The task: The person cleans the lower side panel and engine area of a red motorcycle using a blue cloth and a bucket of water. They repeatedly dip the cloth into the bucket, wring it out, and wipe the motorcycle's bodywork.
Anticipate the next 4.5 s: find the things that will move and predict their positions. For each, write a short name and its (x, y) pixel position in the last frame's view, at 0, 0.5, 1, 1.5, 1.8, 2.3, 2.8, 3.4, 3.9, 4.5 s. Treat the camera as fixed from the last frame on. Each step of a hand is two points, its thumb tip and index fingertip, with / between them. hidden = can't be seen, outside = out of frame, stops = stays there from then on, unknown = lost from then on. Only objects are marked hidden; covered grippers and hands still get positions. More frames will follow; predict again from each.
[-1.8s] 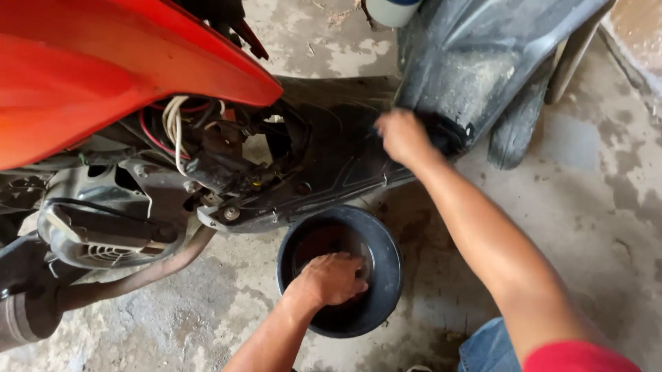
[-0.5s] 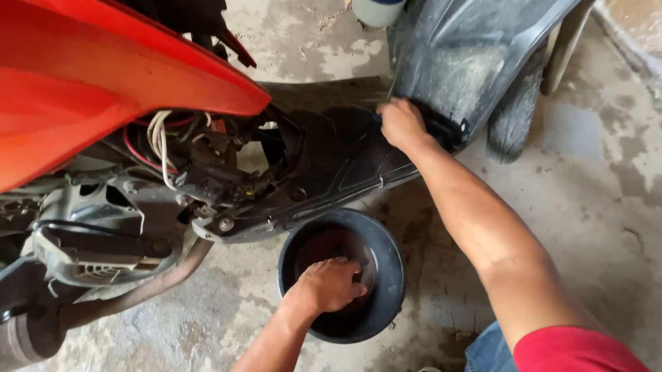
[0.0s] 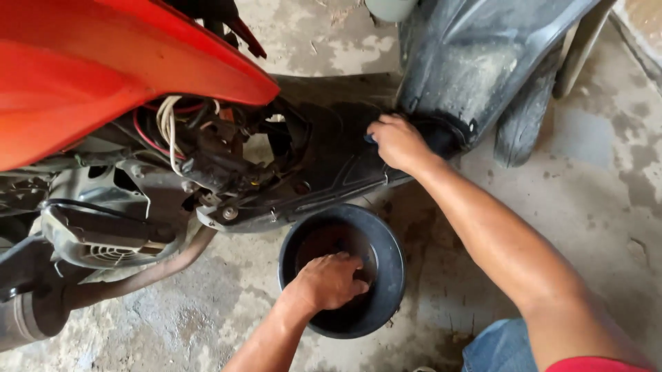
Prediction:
blue cloth: (372, 137) (380, 125) (396, 171) (337, 263) (339, 261) (343, 257) (348, 253) (341, 260) (340, 270) (365, 232)
left hand: (366, 283)/(360, 264) (368, 282)/(359, 266) (369, 267)/(358, 256) (312, 237)/(312, 242) (326, 248)/(323, 235) (330, 246)/(324, 233) (336, 248)/(328, 237) (339, 247)/(331, 237) (337, 238)/(330, 241) (353, 240)/(351, 233)
right hand: (385, 131)/(370, 129) (380, 127)/(372, 124) (406, 159)/(395, 145) (337, 266)/(332, 258) (338, 253)/(337, 249) (340, 258)/(349, 259) (339, 263)/(341, 254) (327, 262)/(347, 273) (347, 277)/(331, 264) (368, 226)/(369, 215)

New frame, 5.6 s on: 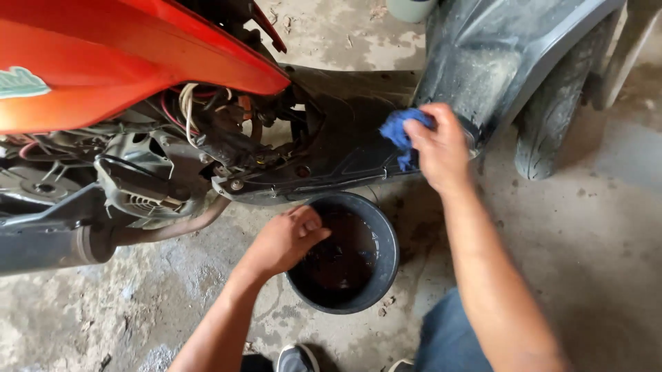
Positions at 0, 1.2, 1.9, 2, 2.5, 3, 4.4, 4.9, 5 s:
blue cloth: (403, 132) hidden hidden hidden hidden hidden (356, 119) (378, 113) (382, 112)
left hand: (329, 235)/(320, 228) (351, 185)/(340, 163) (351, 186)/(339, 164) (352, 185)/(339, 165) (351, 186)/(338, 163) (350, 186)/(336, 164) (354, 186)/(342, 162) (356, 177)/(339, 158) (357, 178)/(340, 158)
right hand: (405, 126)/(414, 117) (323, 94)/(322, 91) (308, 87)/(306, 87) (322, 101)/(325, 101) (327, 89)/(329, 88) (338, 89)/(338, 88) (350, 108)/(349, 104) (362, 123)/(357, 121) (385, 115)/(379, 112)

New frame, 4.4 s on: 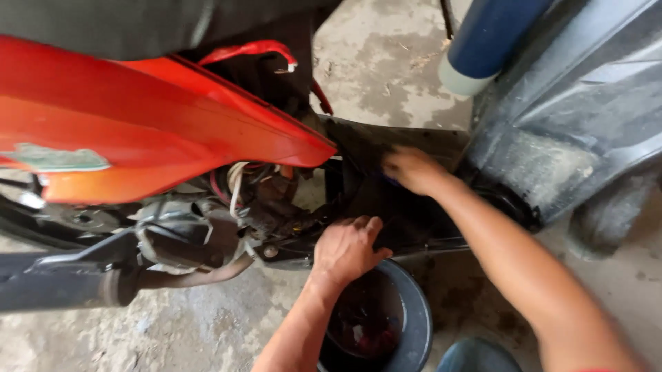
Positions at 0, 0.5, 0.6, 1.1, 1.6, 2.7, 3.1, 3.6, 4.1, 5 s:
blue cloth: (391, 176) (413, 170) (417, 169) (414, 171) (394, 188) hidden hidden hidden hidden hidden
right hand: (385, 165)/(385, 160) (396, 181)/(391, 178) (421, 173)/(415, 168) (426, 175)/(415, 168) (402, 187)/(395, 185) (396, 126)/(393, 131) (404, 147)/(401, 147) (402, 146)/(400, 141) (388, 135)/(386, 136) (378, 139)/(376, 143)

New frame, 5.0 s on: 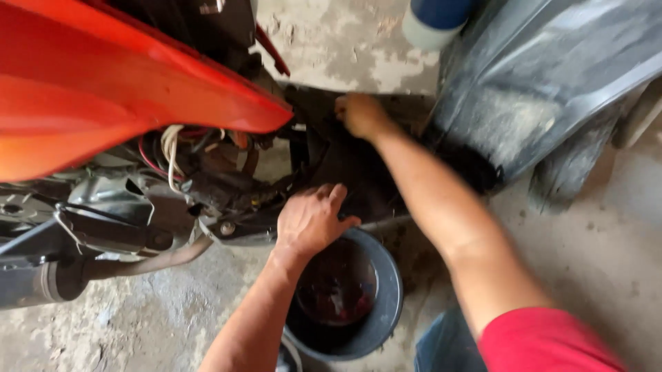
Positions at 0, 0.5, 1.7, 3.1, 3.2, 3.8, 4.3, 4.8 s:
blue cloth: hidden (398, 161) (418, 152) (349, 296) (348, 295) (340, 288) (355, 271) (351, 273)
left hand: (354, 226)/(339, 200) (345, 211)/(333, 204) (350, 212)/(337, 202) (348, 277)/(336, 274) (327, 305)/(318, 301) (325, 288)/(333, 269) (358, 267)/(359, 256) (357, 293)/(335, 293)
right hand: (343, 113)/(341, 117) (398, 151)/(396, 160) (404, 113)/(406, 120) (339, 275)/(337, 270) (343, 262)/(337, 261) (337, 271)/(342, 274) (360, 246)/(353, 253) (354, 245)/(348, 265)

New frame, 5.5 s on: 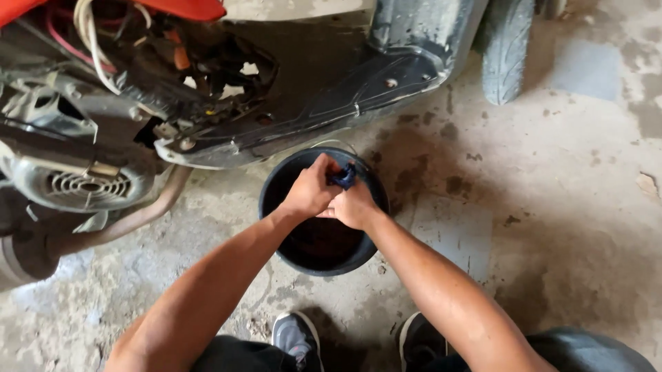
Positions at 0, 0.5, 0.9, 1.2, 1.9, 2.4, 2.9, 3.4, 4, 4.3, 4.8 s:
blue cloth: (343, 177) (334, 203) (335, 211) (332, 214) (380, 201) (392, 178) (367, 199) (365, 194) (403, 197) (410, 193) (392, 187)
black plastic bucket: (323, 211) (327, 211) (331, 207) (332, 205) (385, 205) stops
left hand: (338, 190)/(337, 172) (307, 190)/(297, 174) (281, 186)/(277, 184) (281, 205)/(281, 194) (343, 187)/(330, 184) (385, 202)/(381, 171) (359, 204)/(363, 190) (354, 193)/(350, 194) (365, 213)/(362, 216) (383, 203)/(377, 208) (422, 138)/(419, 143)
right hand: (351, 159)/(324, 171) (326, 178)/(323, 193) (319, 196)/(318, 196) (313, 188)/(318, 203) (374, 208)/(376, 206) (392, 182)/(398, 161) (374, 203)/(378, 185) (365, 203)/(376, 200) (390, 184)/(397, 175) (396, 181)/(405, 182) (396, 199)/(402, 183)

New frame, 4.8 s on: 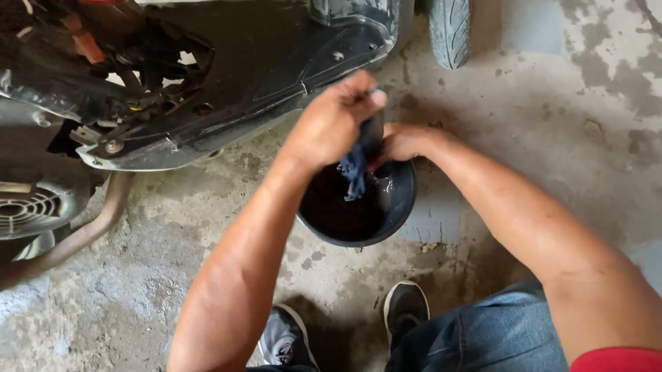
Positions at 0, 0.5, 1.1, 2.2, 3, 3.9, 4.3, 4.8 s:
blue cloth: (357, 163) (356, 175) hidden (360, 126) (344, 142) (365, 159) (364, 163) (364, 182)
left hand: (376, 107)/(375, 113) (375, 133)/(368, 135) (355, 204)/(351, 204) (339, 162)/(337, 144) (316, 138)/(326, 125) (358, 144)/(356, 126) (358, 149)/(351, 138) (360, 180)/(360, 172)
right hand: (364, 175)/(370, 158) (367, 179)/(369, 162) (373, 187)/(365, 170) (363, 101)/(376, 100) (342, 143)/(346, 109) (372, 168)/(350, 163) (355, 188)/(356, 173) (359, 203)/(363, 195)

